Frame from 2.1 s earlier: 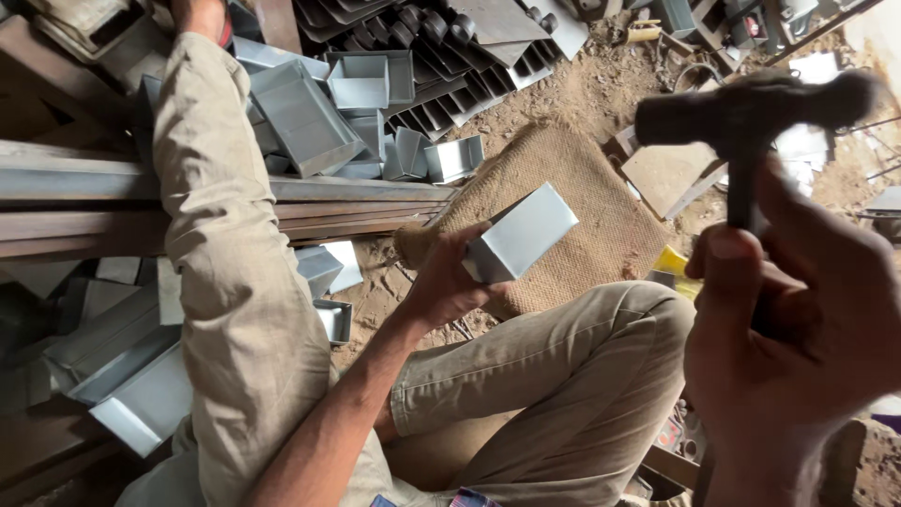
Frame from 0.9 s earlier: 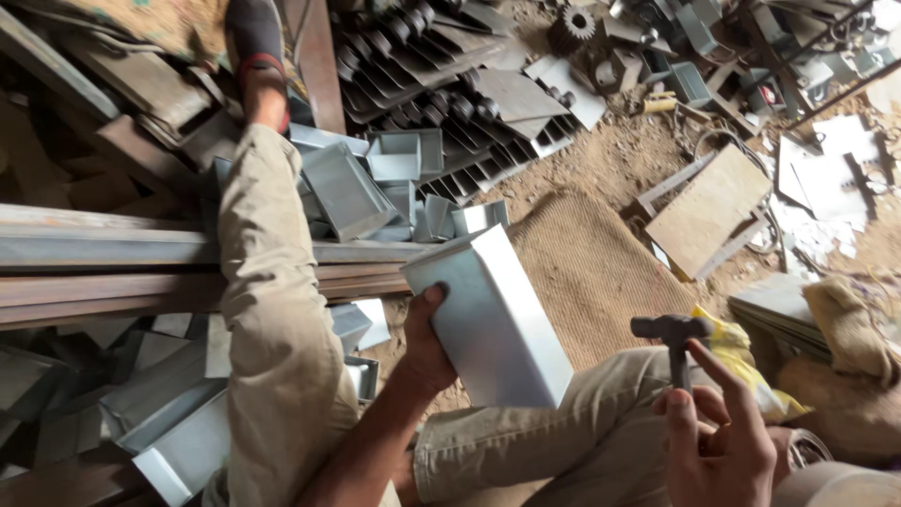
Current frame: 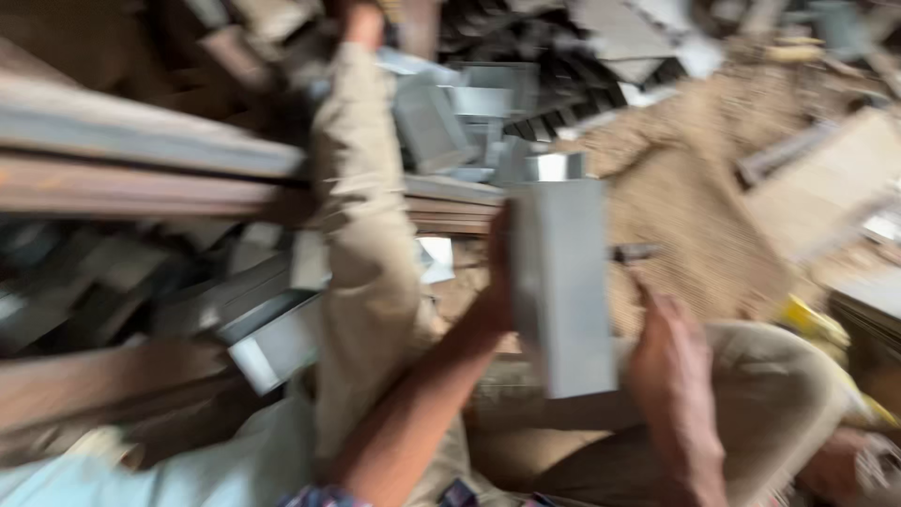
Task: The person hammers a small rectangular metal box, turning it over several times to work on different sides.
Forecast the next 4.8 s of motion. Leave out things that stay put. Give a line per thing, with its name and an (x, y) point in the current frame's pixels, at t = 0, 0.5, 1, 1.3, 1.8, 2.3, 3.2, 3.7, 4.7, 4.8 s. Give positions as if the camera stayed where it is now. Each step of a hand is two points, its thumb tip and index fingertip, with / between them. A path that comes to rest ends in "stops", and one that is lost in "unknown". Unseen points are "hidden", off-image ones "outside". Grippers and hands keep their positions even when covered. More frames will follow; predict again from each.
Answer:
ball-peen hammer: (641, 279) (641, 311) (641, 311) (666, 272) (725, 252) (837, 212) (734, 258) (664, 231) (774, 265) (746, 262)
rectangular sheet-metal box: (560, 287) (572, 291) (629, 287) (519, 246) (540, 272) (558, 286) (550, 281) (563, 284) (561, 283) (570, 285)
left hand: (501, 207)/(568, 216) (515, 210)/(585, 228) (550, 244)/(552, 231) (533, 229)/(526, 220) (555, 256)/(530, 251) (579, 276)/(546, 285) (568, 272)/(536, 267) (587, 278)/(540, 259) (578, 277)/(544, 279) (584, 274)/(552, 274)
right hand: (650, 323)/(636, 283) (656, 282)/(662, 250) (649, 290)/(642, 264) (599, 290)/(617, 264) (652, 290)/(660, 251) (701, 267)/(727, 223) (691, 297)/(716, 247) (647, 269)/(655, 214) (747, 301)/(796, 251) (726, 292)/(769, 243)

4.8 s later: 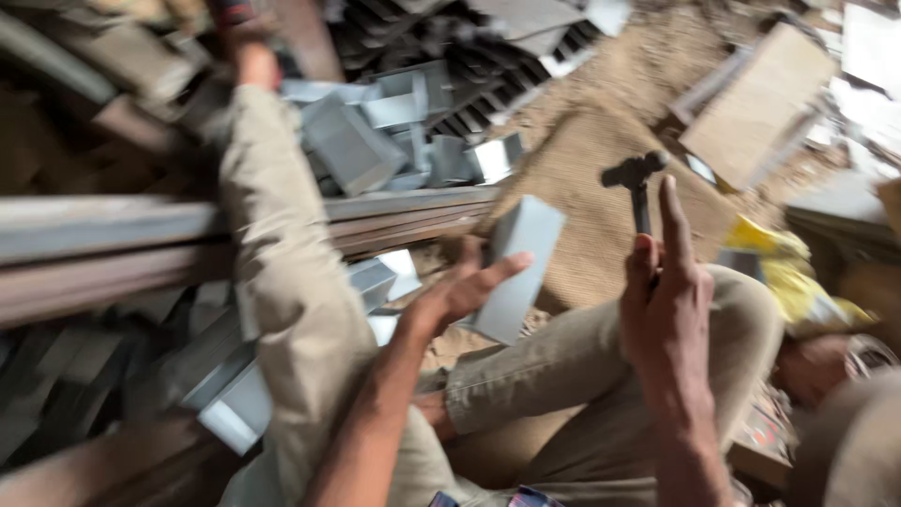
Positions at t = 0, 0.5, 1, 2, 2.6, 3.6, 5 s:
ball-peen hammer: (641, 208) (583, 241) (587, 255) stops
rectangular sheet-metal box: (515, 268) (510, 264) (491, 230) outside (717, 198) hidden hidden
left hand: (518, 255)/(501, 260) (511, 258)/(522, 246) (454, 250)/(455, 195) (540, 322)/(539, 249) (515, 347)/(528, 250) (480, 272)/(456, 214) (444, 138)/(479, 124)
right hand: (639, 240)/(663, 182) (584, 256)/(579, 217) (551, 287)/(583, 227) outside (706, 188)/(794, 191) (587, 122)/(613, 109) (392, 299)/(380, 298)

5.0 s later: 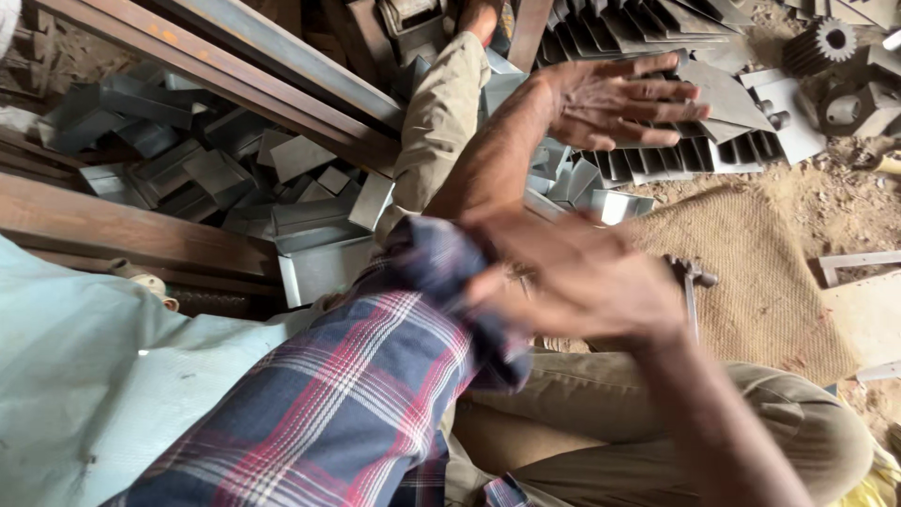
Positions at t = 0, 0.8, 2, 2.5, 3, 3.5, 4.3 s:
ball-peen hammer: (691, 303) hidden (681, 305) (680, 311) (679, 324) (678, 342) (678, 342)
rectangular sheet-metal box: (518, 134) (518, 134) (599, 176) (615, 252) (668, 267) (736, 263) (626, 246)
left hand: (623, 165)/(673, 163) (564, 82)/(595, 75) (599, 196)/(579, 204) (604, 273)/(601, 263) (589, 228)/(609, 246) (593, 281)/(607, 270) (628, 294)/(615, 218)
right hand: (535, 254)/(539, 242) (587, 214)/(640, 111) (655, 320)/(686, 317) (655, 325)/(698, 299) (606, 300)/(688, 257) (659, 279)/(799, 270) (679, 269)/(689, 243)

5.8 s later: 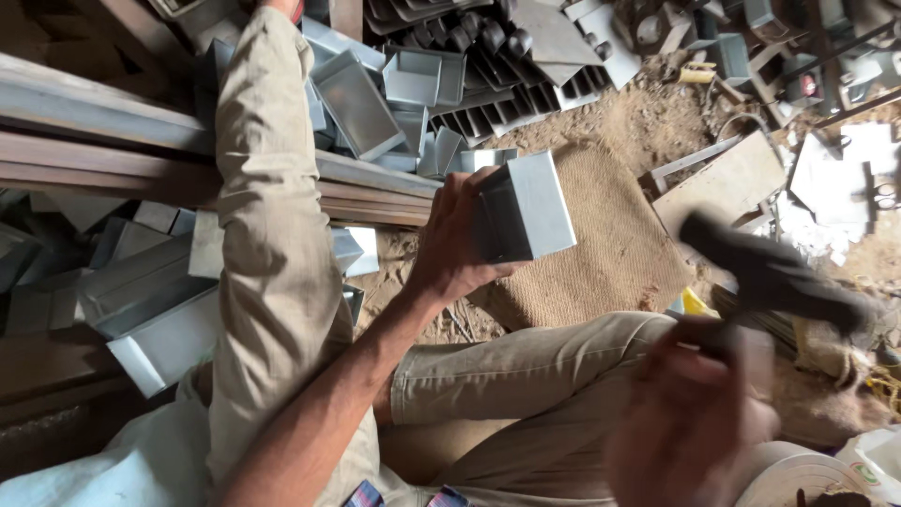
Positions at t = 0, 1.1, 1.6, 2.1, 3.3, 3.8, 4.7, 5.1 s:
ball-peen hammer: (753, 303) (866, 172) (878, 200) (770, 247) (555, 209) (614, 221) (611, 297) (630, 306)
rectangular sheet-metal box: (521, 208) (531, 209) (541, 208) (538, 217) (502, 269) (506, 274) (523, 223) (520, 224)
left hand: (534, 271)/(500, 171) (539, 273)/(514, 172) (539, 272)/(509, 168) (547, 279)/(507, 182) (506, 241)/(494, 263) (510, 261)/(506, 269) (526, 289)/(486, 196) (527, 291)/(486, 196)
right hand: (655, 325)/(641, 323) (733, 238)/(704, 265) (736, 260)/(717, 273) (748, 284)/(689, 317) (557, 244)/(552, 259) (601, 250)/(583, 268) (613, 327)/(607, 339) (620, 333)/(624, 331)

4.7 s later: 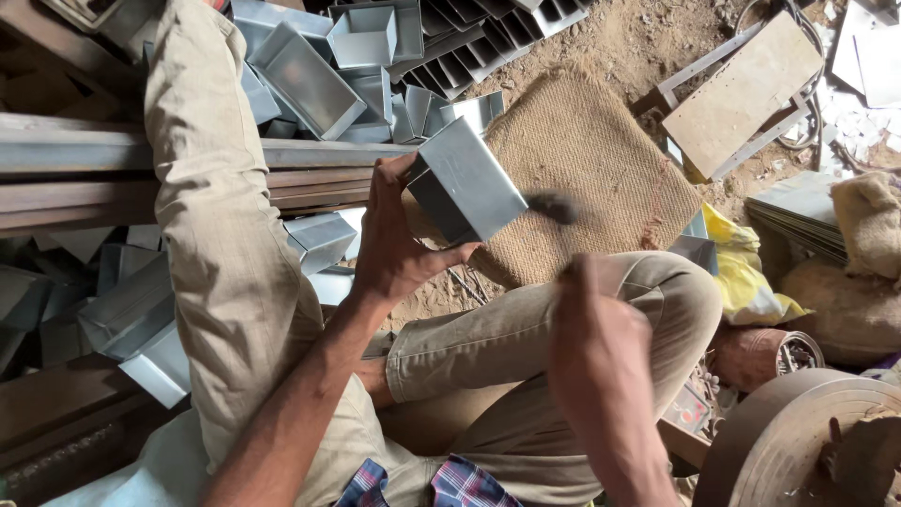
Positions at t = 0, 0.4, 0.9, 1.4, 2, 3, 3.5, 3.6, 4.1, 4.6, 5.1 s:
ball-peen hammer: (566, 246) (583, 253) (534, 261) (517, 267) (597, 152) (541, 280) (566, 141) (564, 143) (592, 135) (559, 99) (545, 146)
rectangular sheet-metal box: (466, 183) (464, 185) (462, 183) (463, 180) (459, 164) (469, 167) (455, 181) (460, 180) (463, 135) (407, 119) (474, 124)
left hand: (484, 252)/(421, 161) (486, 254)/(422, 162) (477, 253)/(423, 162) (491, 252)/(425, 160) (480, 232)/(438, 162) (477, 244)/(427, 157) (450, 238)/(405, 143) (450, 239)/(409, 144) (457, 195)/(340, 118) (449, 220)/(420, 92) (474, 208)/(455, 94)
right hand: (572, 277)/(571, 291) (578, 284)/(583, 280) (542, 303)/(555, 296) (517, 305)/(536, 302) (588, 174)/(575, 192) (517, 203)/(508, 198) (551, 122)/(546, 140) (547, 125)/(544, 149) (546, 149)/(570, 137) (550, 97)/(538, 117) (546, 160)/(551, 151)

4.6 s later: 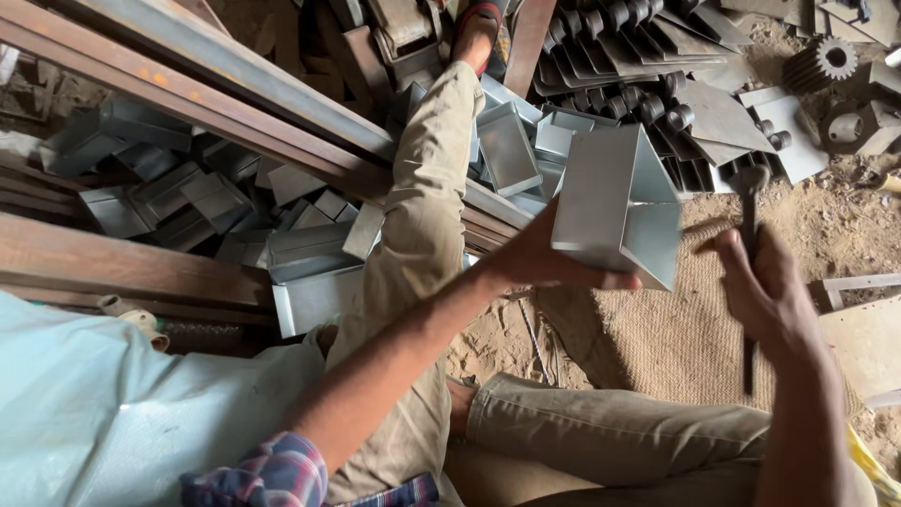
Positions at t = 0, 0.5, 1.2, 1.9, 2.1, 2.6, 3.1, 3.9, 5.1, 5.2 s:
ball-peen hammer: (749, 242) (705, 278) hidden hidden hidden hidden hidden hidden (633, 252) (639, 250)
rectangular sheet-metal box: (617, 206) (662, 231) (657, 269) (658, 270) (664, 274) (658, 274) (650, 272) (631, 244) (607, 233) (606, 232)
left hand: (618, 296)/(633, 190) (633, 298)/(651, 202) (608, 326)/(647, 209) (609, 329)/(633, 236) (610, 327)/(631, 232) (601, 323)/(627, 226) (597, 324)/(625, 225) (595, 305)/(623, 208) (580, 303)/(631, 241) (581, 302)/(630, 238)
right hand: (741, 237)/(719, 249) (702, 290)/(709, 285) (675, 323)/(678, 306) (672, 334)/(663, 324) (673, 329)/(674, 331) (666, 329)/(660, 325) (663, 321)/(663, 319) (648, 282)/(649, 276) (645, 262)/(650, 260) (649, 260)/(655, 258)

